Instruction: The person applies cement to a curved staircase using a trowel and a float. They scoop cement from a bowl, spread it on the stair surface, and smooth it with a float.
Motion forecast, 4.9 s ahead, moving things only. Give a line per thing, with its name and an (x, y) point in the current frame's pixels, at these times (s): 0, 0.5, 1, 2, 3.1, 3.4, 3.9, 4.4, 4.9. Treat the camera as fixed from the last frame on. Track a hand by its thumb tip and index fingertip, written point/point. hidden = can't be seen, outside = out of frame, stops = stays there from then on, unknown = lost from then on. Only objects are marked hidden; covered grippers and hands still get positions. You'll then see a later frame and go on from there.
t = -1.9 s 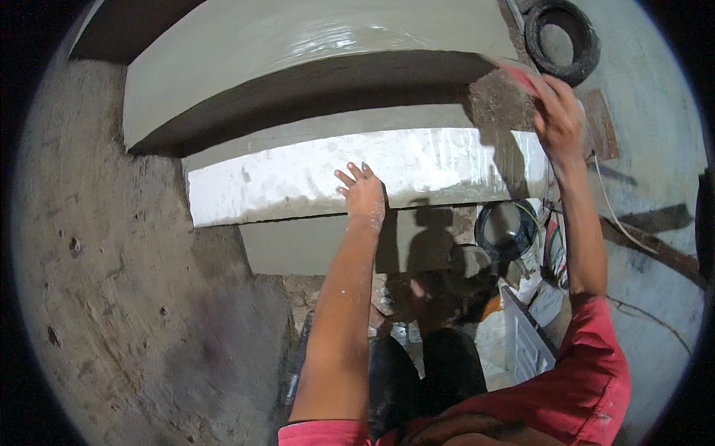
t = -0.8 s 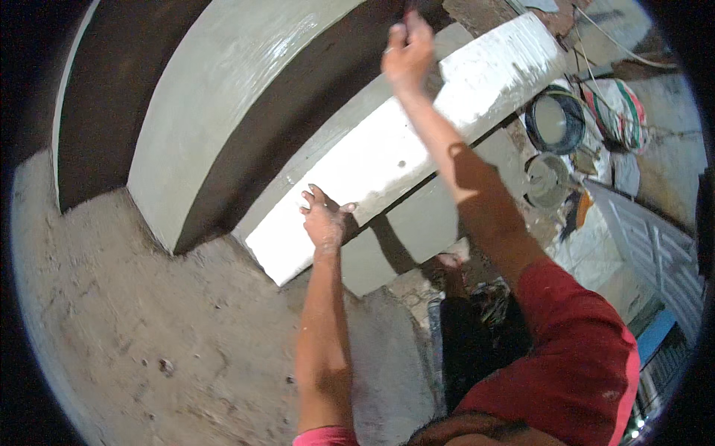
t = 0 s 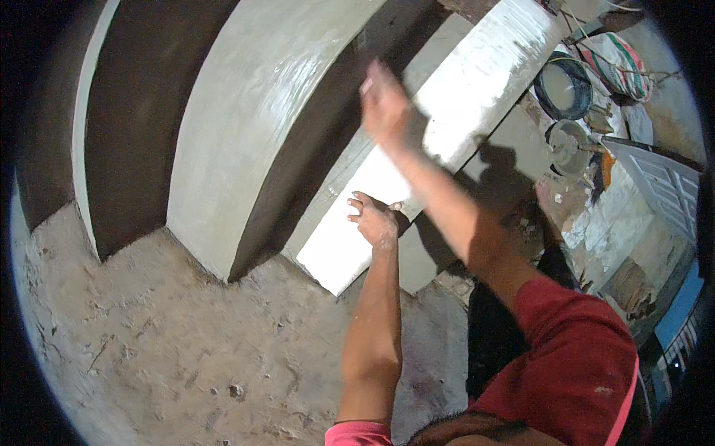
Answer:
red-handled putty knife: (370, 62) (452, 11) (411, 74) (475, 85) (389, 90) (443, 2) (373, 83) (371, 85) (440, 17)
left hand: (391, 209)/(353, 198) (398, 208)/(353, 196) (396, 209)/(353, 195) (396, 210)/(354, 195) (394, 214)/(352, 199) (397, 209)/(353, 195) (392, 211)/(352, 195) (392, 208)/(350, 195) (438, 145)/(414, 108)
right hand: (365, 89)/(371, 67) (443, 8)/(449, 1) (413, 91)/(414, 108) (478, 98)/(480, 85) (397, 102)/(396, 90) (437, 8)/outside (387, 98)/(389, 81) (373, 99)/(374, 84) (439, 23)/(442, 12)

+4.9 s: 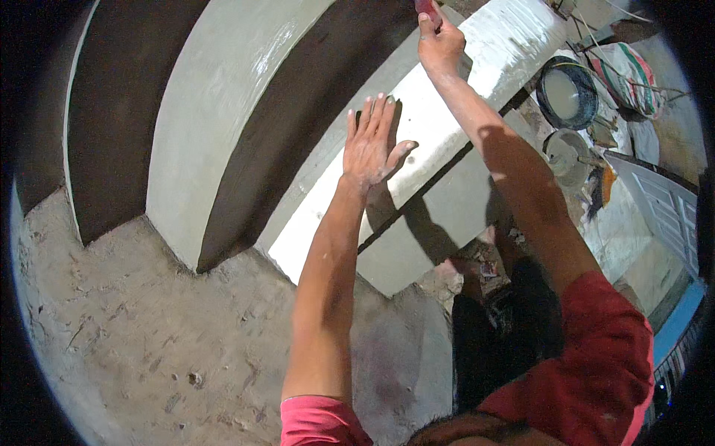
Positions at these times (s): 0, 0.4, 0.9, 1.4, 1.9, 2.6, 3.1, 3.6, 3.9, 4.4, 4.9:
red-handled putty knife: (425, 8) (352, 21) (371, 34) (389, 48) (314, 138) (302, 107) (420, 51) (260, 223) (228, 262) (247, 164) outside
left hand: (414, 146)/(391, 105) (412, 147)/(405, 108) (414, 145)/(407, 107) (409, 151)/(404, 115) (409, 142)/(406, 109) unknown
right hand: (421, 14)/(428, 2) (351, 54)/(361, 25) outside (384, 73)/(391, 57) (341, 143)/(321, 126) (344, 101)/(327, 96) (430, 62)/(437, 52) (292, 223)/(272, 217) (250, 259)/(237, 254) (262, 165)/(257, 157) outside

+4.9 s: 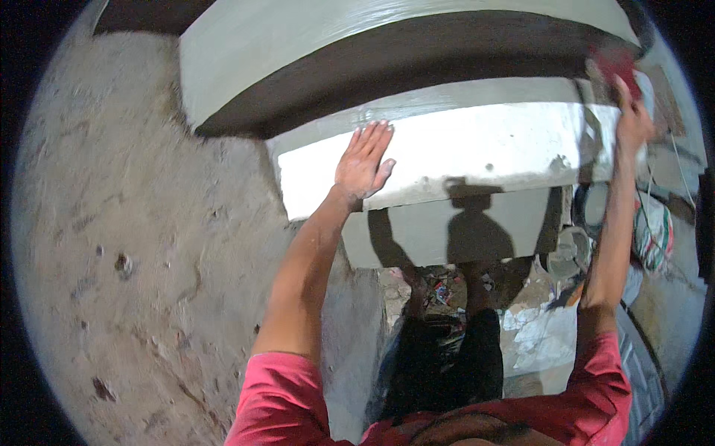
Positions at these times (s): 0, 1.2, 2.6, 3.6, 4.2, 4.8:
red-handled putty knife: (617, 70) (520, 62) (360, 66) hidden (582, 327) (581, 320)
left hand: (392, 161)/(390, 129) (380, 142)/(360, 115) (347, 146)/(314, 139) (458, 275)/(437, 260) (409, 320)/(395, 290) (431, 395)/(429, 392)
right hand: (616, 84)/(617, 86) (499, 83)/(505, 74) (373, 83)/(381, 73) (586, 327)/(583, 327) (578, 339)/(584, 328) (579, 331)/(582, 328)

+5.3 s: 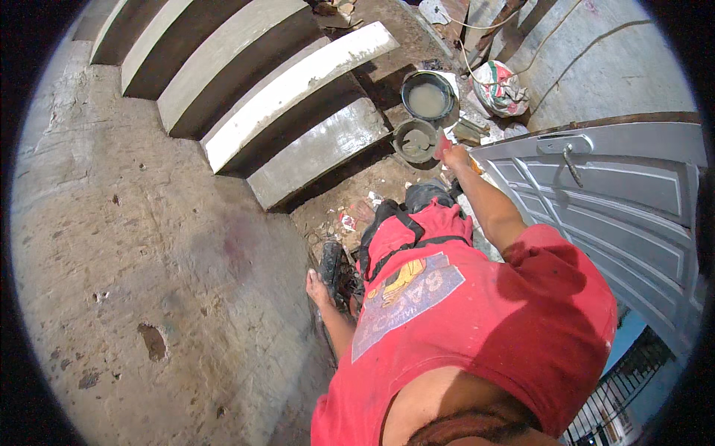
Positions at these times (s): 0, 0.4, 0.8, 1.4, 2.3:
red-handled putty knife: (444, 146) (441, 151) (415, 143) (415, 143) hidden
left hand: (312, 270)/(317, 270) (368, 285)/(373, 291) (364, 268)/(375, 272) (351, 269)/(363, 272) (236, 100)/(209, 127)
right hand: (443, 149)/(449, 154) (440, 151)/(447, 158) (426, 161)/(434, 160) (449, 179)/(453, 177) (240, 0)/(239, 3)

